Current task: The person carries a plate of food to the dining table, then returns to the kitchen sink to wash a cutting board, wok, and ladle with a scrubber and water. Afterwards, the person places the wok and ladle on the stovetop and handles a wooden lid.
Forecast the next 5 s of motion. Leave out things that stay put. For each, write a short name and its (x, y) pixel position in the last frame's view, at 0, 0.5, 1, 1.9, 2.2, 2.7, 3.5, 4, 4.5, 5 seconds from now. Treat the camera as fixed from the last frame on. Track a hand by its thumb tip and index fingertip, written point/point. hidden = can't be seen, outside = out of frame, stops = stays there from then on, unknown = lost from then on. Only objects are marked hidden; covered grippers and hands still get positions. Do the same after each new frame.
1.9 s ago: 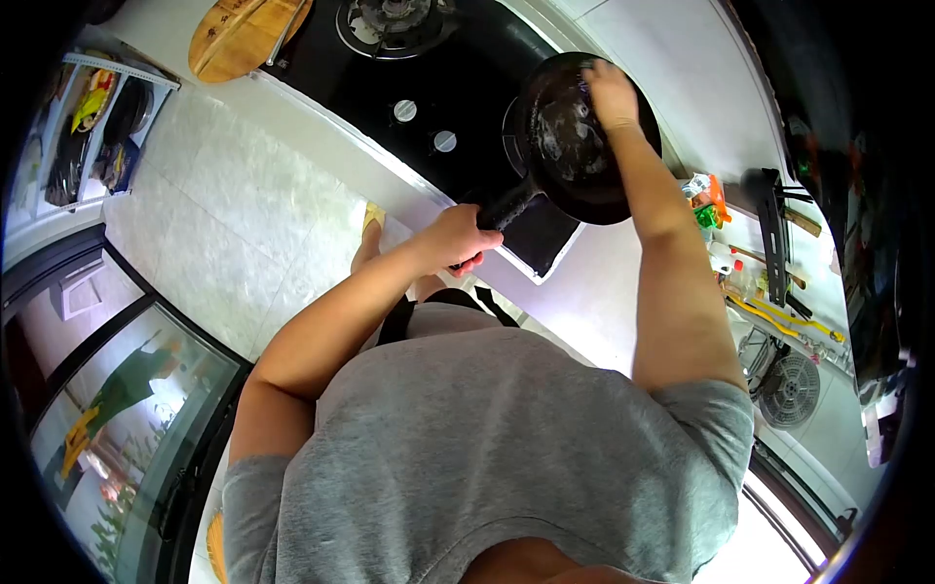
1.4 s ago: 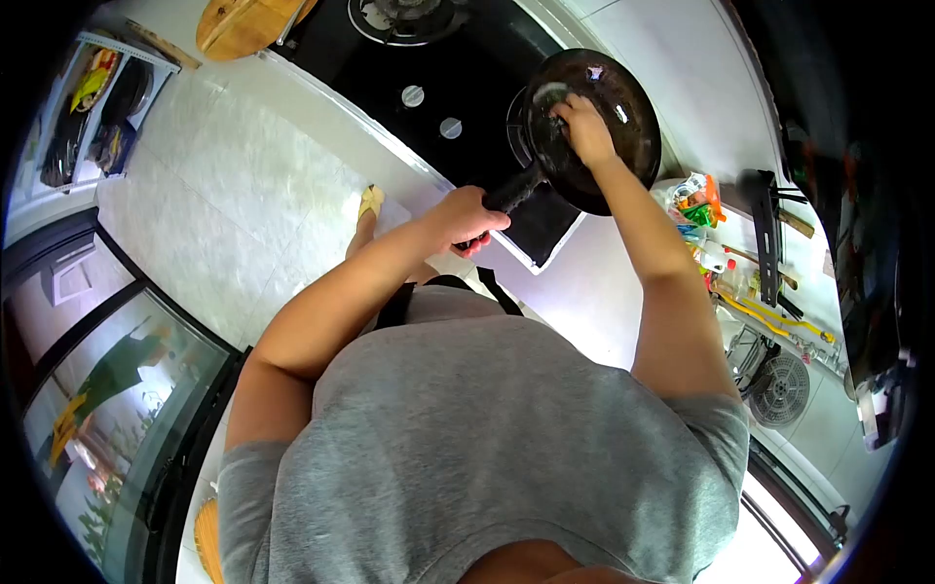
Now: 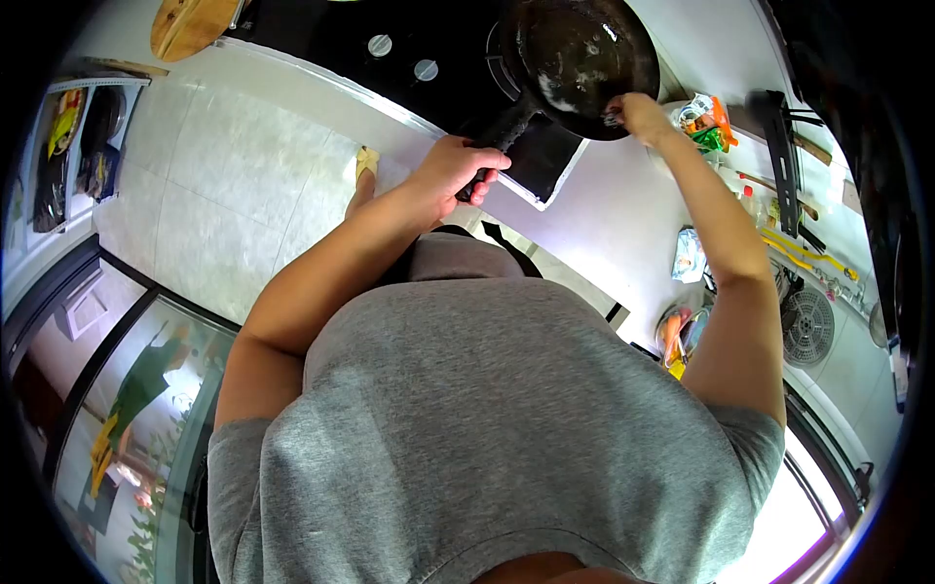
black wok: (583, 63) (585, 61) (588, 64) (588, 61) (589, 55) (592, 55) (591, 52) (578, 44) (573, 36) (569, 35)
steel wool scrubber: (614, 112) (576, 50) (632, 110) (608, 39) (577, 108) (589, 76) (578, 72) (513, 15) (568, 56) (586, 7)
left hand: (510, 163)/(497, 169) (511, 160)/(496, 167) (509, 159)/(496, 165) (513, 158)/(499, 169) (514, 155)/(502, 165) (509, 150)/(500, 156) (511, 151)/(499, 155) (512, 164)/(501, 163) (507, 157)/(496, 157) (500, 148)/(485, 150)
right hand: (619, 116)/(609, 108) (590, 54)/(572, 39) (643, 111)/(629, 105) (615, 53)/(602, 38) (582, 105)/(575, 101) (594, 89)/(578, 70) (595, 84)/(575, 61) (520, 0)/(523, 3) (566, 67)/(565, 47) (595, 18)/(587, 8)

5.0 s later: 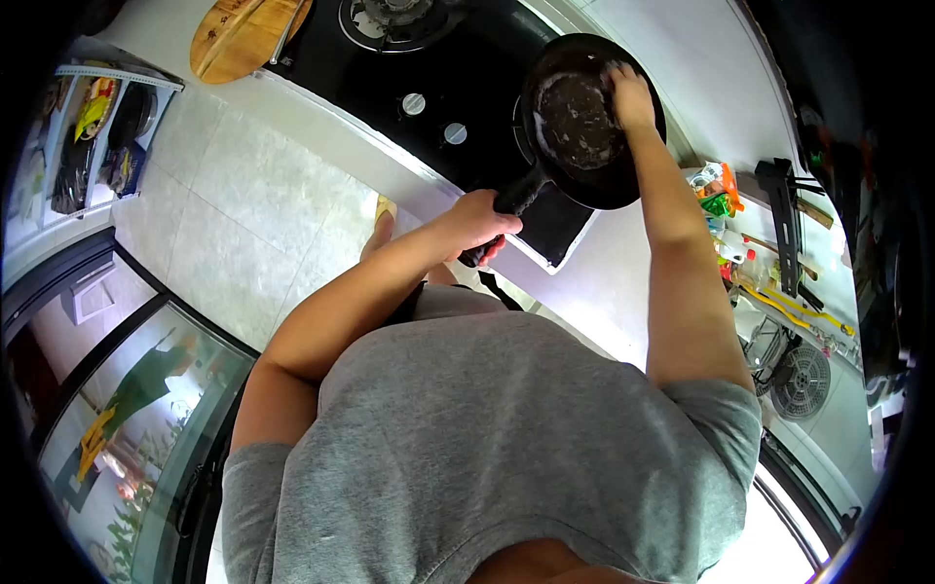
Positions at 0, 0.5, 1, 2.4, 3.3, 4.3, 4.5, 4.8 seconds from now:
steel wool scrubber: (609, 79) (574, 94) (582, 91) (577, 82) (552, 91) (642, 138) (564, 171) (587, 92)
right hand: (616, 90)/(610, 80) (582, 106)/(573, 96) (593, 104)/(582, 96) (583, 95)/(577, 83) (566, 103)/(551, 96) (643, 146)/(640, 145) (572, 175)/(570, 169) (584, 114)/(575, 96)

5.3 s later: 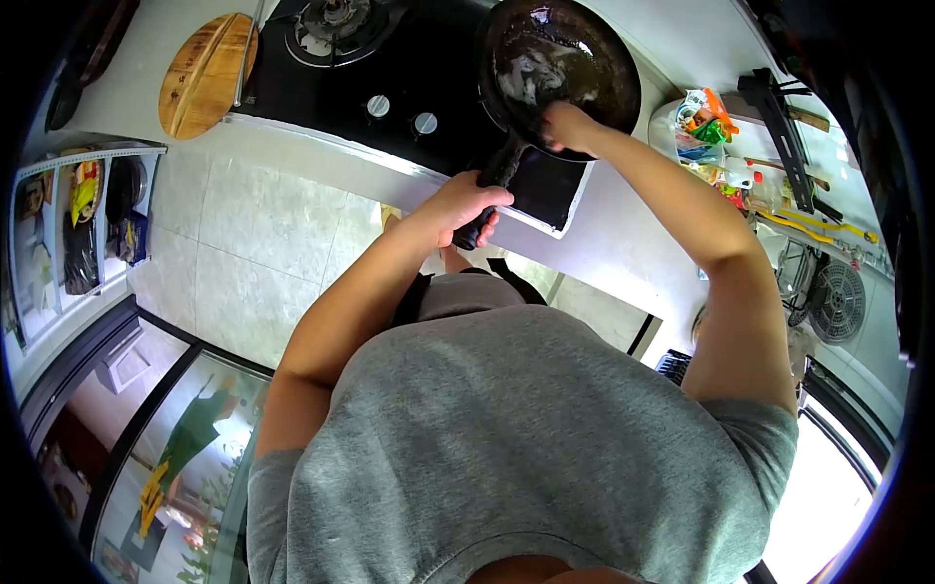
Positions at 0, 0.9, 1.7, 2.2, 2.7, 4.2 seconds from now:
black wok: (561, 79) (546, 72) (550, 73) (569, 88) (574, 97) (671, 460)
steel wool scrubber: (542, 126) (491, 88) (548, 45) (594, 98) (626, 143) (666, 485)
left hand: (514, 201)/(502, 202) (507, 203)/(497, 202) (506, 195)/(493, 199) (520, 196)/(507, 198) (485, 191)/(471, 183) (645, 461)/(644, 458)
right hand: (547, 131)/(546, 129) (511, 97)/(498, 80) (561, 67)/(550, 56) (585, 101)/(587, 86) (611, 127)/(620, 117) (658, 455)/(662, 452)

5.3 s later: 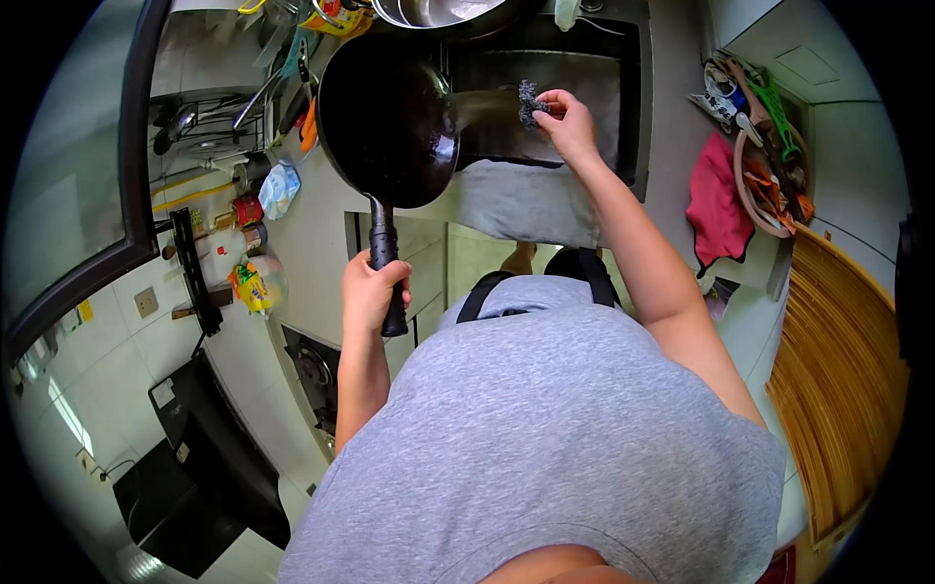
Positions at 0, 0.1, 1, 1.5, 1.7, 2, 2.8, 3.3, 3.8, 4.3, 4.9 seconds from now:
black wok: (389, 121) (388, 124) (517, 121) (538, 113) (536, 109) (533, 103) (538, 100) (534, 102) (529, 103) (515, 113) (506, 121)
steel wool scrubber: (529, 104) (524, 104) (477, 70) (477, 70) (477, 70) (477, 70) (477, 70) (477, 70) (477, 70) (468, 79) (435, 99)
left hand: (406, 266)/(396, 269) (408, 272)/(396, 273) (472, 261)/(477, 256) (503, 247)/(508, 238) unknown
right hand: (533, 116)/(535, 104) (530, 118)/(531, 106) outside outside (577, 23)/(576, 26) (555, 51)/(567, 48) (601, 38)/(597, 32) (618, 5)/outside outside (545, 102)/(523, 89) (524, 91)/(503, 80)

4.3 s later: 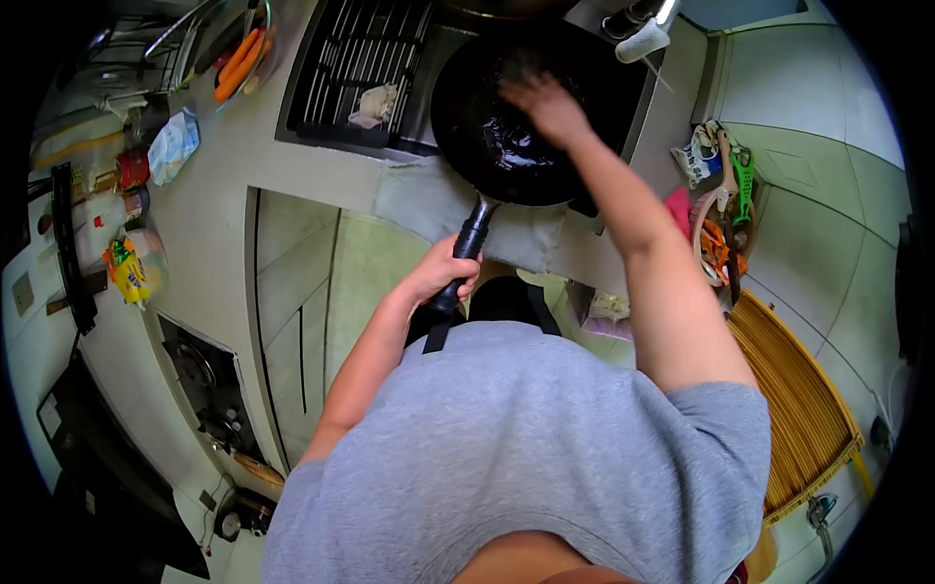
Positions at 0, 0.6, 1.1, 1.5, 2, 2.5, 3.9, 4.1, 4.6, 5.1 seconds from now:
black wok: (520, 120) (508, 126) (513, 125) (505, 125) (516, 126) (510, 133) (517, 130) (520, 128) (540, 138) (594, 158)
steel wool scrubber: (519, 72) (481, 77) (438, 120) (526, 149) (530, 69) (577, 137) (454, 119) (556, 59) (613, 137) (614, 155)
left hand: (477, 272)/(478, 259) (474, 273)/(473, 259) (482, 280)/(484, 257) (480, 277)/(482, 256) (487, 279)/(487, 257) (487, 279)/(485, 262) (495, 279)/(490, 262) (495, 279)/(487, 263) (505, 288)/(495, 275) (510, 310)/(496, 291)
right hand: (532, 110)/(513, 88) (516, 92)/(497, 72) (455, 113)/(472, 114) (535, 155)/(538, 154) (524, 71)/(538, 67) (597, 149)/(585, 140) (459, 113)/(468, 113) (543, 77)/(551, 72) (613, 152)/(616, 141) (620, 176)/(625, 167)

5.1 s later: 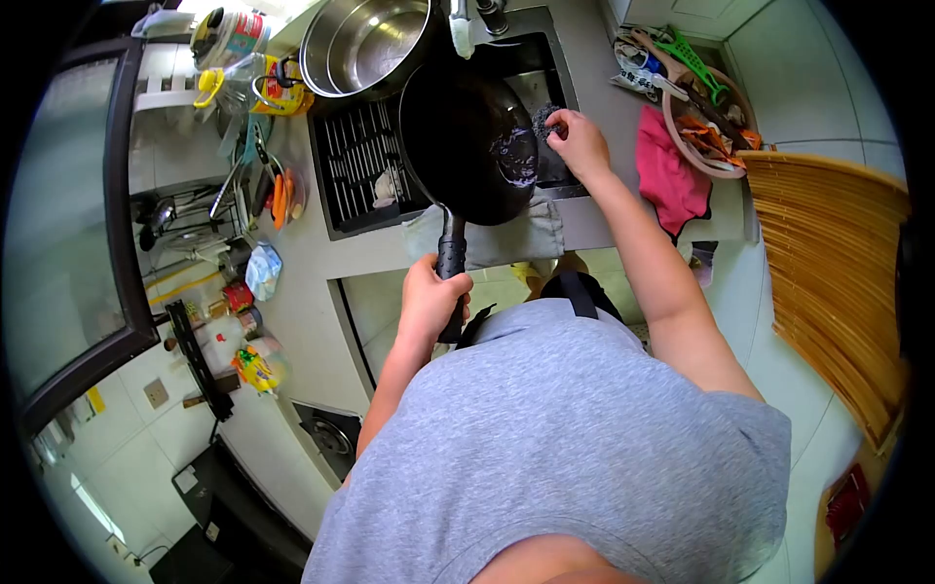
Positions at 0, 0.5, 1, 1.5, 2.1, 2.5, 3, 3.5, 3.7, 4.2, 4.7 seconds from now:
black wok: (467, 143) (424, 155) (312, 248) (297, 289) (428, 150) (458, 123) (448, 120) (441, 135) (438, 140) (426, 177) (413, 213)
steel wool scrubber: (549, 123) (538, 132) (498, 136) (354, 171) stops
left hand: (465, 282)/(456, 274) (415, 316)/(396, 287) (344, 377)/(348, 363) (339, 408)/(345, 396) (409, 296)/(416, 282) (443, 257)/(451, 245) (442, 252)/(449, 240) (443, 261)/(442, 254) (441, 264)/(441, 257) (432, 288)/(438, 279) (456, 308)/(461, 308)
right hand: (553, 136)/(553, 127) (544, 145)/(545, 137) (490, 145)/(490, 142) (428, 148)/(419, 137) outside outside (496, 104)/(483, 89) (506, 4)/outside (514, 5)/outside (483, 114)/(471, 79) (451, 279)/(470, 293)

